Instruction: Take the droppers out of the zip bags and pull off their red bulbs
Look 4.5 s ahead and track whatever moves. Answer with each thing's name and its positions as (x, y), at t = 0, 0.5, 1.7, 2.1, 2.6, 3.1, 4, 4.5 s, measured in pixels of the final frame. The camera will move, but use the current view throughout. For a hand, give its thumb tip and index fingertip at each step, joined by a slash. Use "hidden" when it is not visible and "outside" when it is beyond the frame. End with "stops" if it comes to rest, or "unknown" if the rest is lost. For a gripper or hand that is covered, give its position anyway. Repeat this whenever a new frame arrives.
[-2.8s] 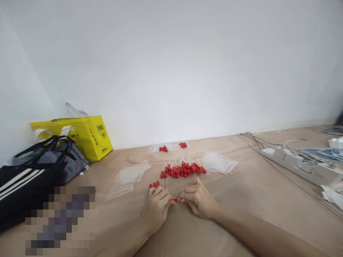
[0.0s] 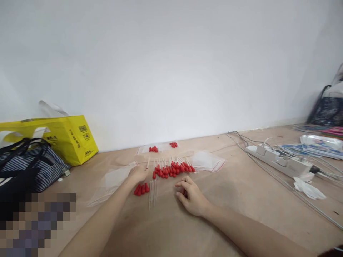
red dropper bulb: hidden (159, 198) (129, 183) stops
clear glass dropper tube: hidden (170, 194) (166, 184) (158, 190) (157, 191) hidden hidden hidden
right hand: (180, 194)/(175, 189) (172, 196)/(169, 185) (177, 193)/(165, 185) (160, 191)/(157, 191) (175, 198)/(169, 197) (181, 195)/(176, 196) (170, 196)/(167, 197) (171, 201)/(169, 203)

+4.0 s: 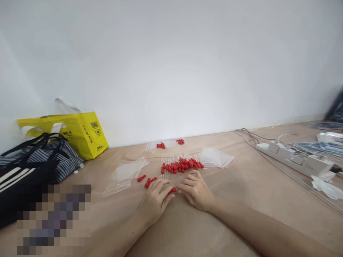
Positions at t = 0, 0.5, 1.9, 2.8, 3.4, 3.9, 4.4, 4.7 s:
red dropper bulb: (173, 191) (173, 194) (143, 179) stops
clear glass dropper tube: (180, 188) (179, 193) (168, 184) (172, 188) hidden hidden hidden hidden
red dropper bulb: hidden hidden hidden (180, 163) (173, 175) (173, 189) (175, 192) (176, 193)
clear glass dropper tube: hidden hidden hidden hidden (183, 167) (181, 187) (181, 191) (181, 193)
left hand: (172, 193)/(174, 188) (169, 193)/(173, 198) (145, 178)/(147, 177) (183, 164)/(185, 160) (168, 178)/(171, 175) (173, 192)/(177, 187) (170, 192)/(175, 197) (170, 193)/(176, 198)
right hand: (180, 190)/(176, 190) (181, 194)/(179, 197) (171, 185)/(168, 186) (196, 178)/(196, 182) (190, 179)/(189, 167) (181, 188)/(178, 188) (182, 192)/(181, 194) (182, 194)/(182, 196)

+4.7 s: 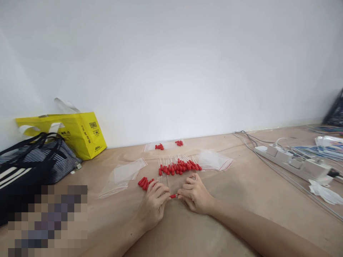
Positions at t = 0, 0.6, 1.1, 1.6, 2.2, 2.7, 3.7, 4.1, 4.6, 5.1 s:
red dropper bulb: (173, 196) (156, 183) (147, 173) (148, 175) (149, 176) (149, 176) (149, 176) (149, 176) (149, 176) hidden
clear glass dropper tube: (178, 196) (182, 179) (170, 186) (172, 189) (172, 189) hidden hidden hidden hidden hidden
red dropper bulb: hidden hidden hidden hidden hidden (167, 195) (171, 202) (171, 203) (154, 192) (146, 178)
clear glass dropper tube: hidden hidden hidden hidden hidden (178, 188) (178, 202) (177, 203) (182, 184) (173, 188)
left hand: (168, 196)/(173, 201) (152, 186)/(157, 180) (145, 175)/(145, 170) (158, 170)/(158, 172) (177, 159)/(174, 165) (163, 197)/(162, 200) (168, 201)/(173, 203) (165, 203)/(173, 206) (152, 195)/(158, 188) (149, 180)/(149, 175)
right hand: (179, 196)/(179, 199) (189, 189)/(179, 183) (174, 187)/(170, 190) (177, 191)/(174, 193) (188, 190)/(185, 193) (181, 195)/(177, 182) (179, 199)/(178, 202) (179, 201)/(177, 203) (189, 189)/(181, 186) (177, 186)/(172, 188)

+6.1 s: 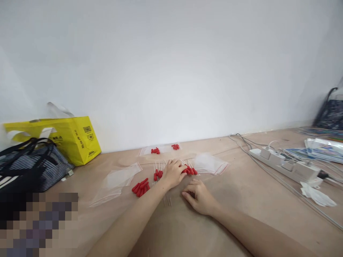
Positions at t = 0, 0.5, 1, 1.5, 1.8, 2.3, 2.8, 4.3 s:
red dropper bulb: (183, 171) (158, 188) (161, 197) (164, 200) (163, 202) (143, 183) (136, 187) hidden
clear glass dropper tube: hidden (171, 180) (170, 196) (170, 201) (170, 202) (174, 182) (169, 191) hidden
left hand: (186, 173)/(187, 170) (158, 191)/(162, 183) (159, 199)/(164, 193) (160, 199)/(165, 199) (156, 201)/(163, 204) (142, 196)/(149, 186) (138, 188)/(136, 185) (175, 165)/(175, 164)
right hand: (185, 193)/(185, 198) (185, 187)/(185, 183) (172, 198)/(168, 194) (170, 199)/(170, 200) (171, 202)/(171, 203) (182, 191)/(172, 185) (170, 191)/(168, 192) (185, 195)/(183, 198)

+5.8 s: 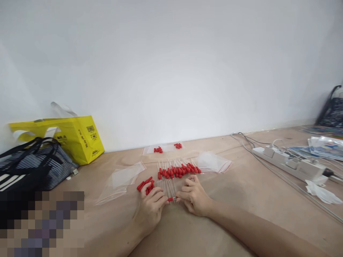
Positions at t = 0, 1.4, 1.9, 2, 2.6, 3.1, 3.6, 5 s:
red dropper bulb: (170, 199) (140, 182) hidden hidden hidden hidden hidden hidden
clear glass dropper tube: (177, 198) (175, 189) (177, 192) (177, 192) hidden hidden hidden hidden
red dropper bulb: hidden hidden hidden hidden hidden (157, 185) (165, 192) (138, 178)
clear glass dropper tube: hidden hidden hidden hidden hidden (170, 179) (175, 191) (180, 187)
left hand: (166, 198)/(170, 203) (138, 181)/(138, 182) (139, 180)/(140, 180) (146, 180)/(146, 181) (181, 170)/(182, 170) (154, 188)/(156, 185) (166, 197)/(169, 189) (138, 181)/(138, 176)
right hand: (178, 198)/(178, 201) (178, 187)/(174, 190) (184, 188)/(182, 193) (187, 191)/(186, 195) (191, 189)/(190, 193) (182, 189)/(178, 177) (175, 192)/(171, 188) (185, 189)/(178, 188)

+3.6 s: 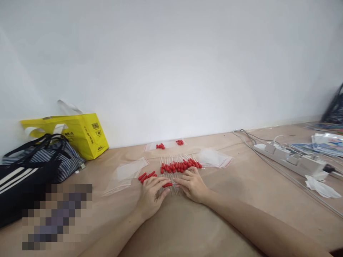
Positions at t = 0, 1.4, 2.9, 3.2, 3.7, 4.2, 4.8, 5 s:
red dropper bulb: (167, 185) (141, 172) hidden hidden hidden hidden hidden hidden
red dropper bulb: hidden hidden (154, 172) (161, 185) (169, 187) (171, 192) (169, 192) (155, 181)
clear glass dropper tube: hidden hidden (163, 164) (173, 178) (178, 186) (177, 191) (177, 191) (184, 177)
left hand: (168, 189)/(170, 182) (141, 174)/(141, 170) (157, 170)/(157, 169) (157, 187)/(156, 186) (169, 191)/(170, 186) (170, 191)/(172, 195) (166, 191)/(170, 193) (154, 182)/(158, 179)
right hand: (177, 185)/(172, 181) (186, 182)/(180, 182) (189, 180)/(186, 183) (183, 183)/(180, 173) (178, 187)/(175, 186) (179, 190)/(178, 194) (182, 190)/(180, 193) (189, 180)/(184, 183)

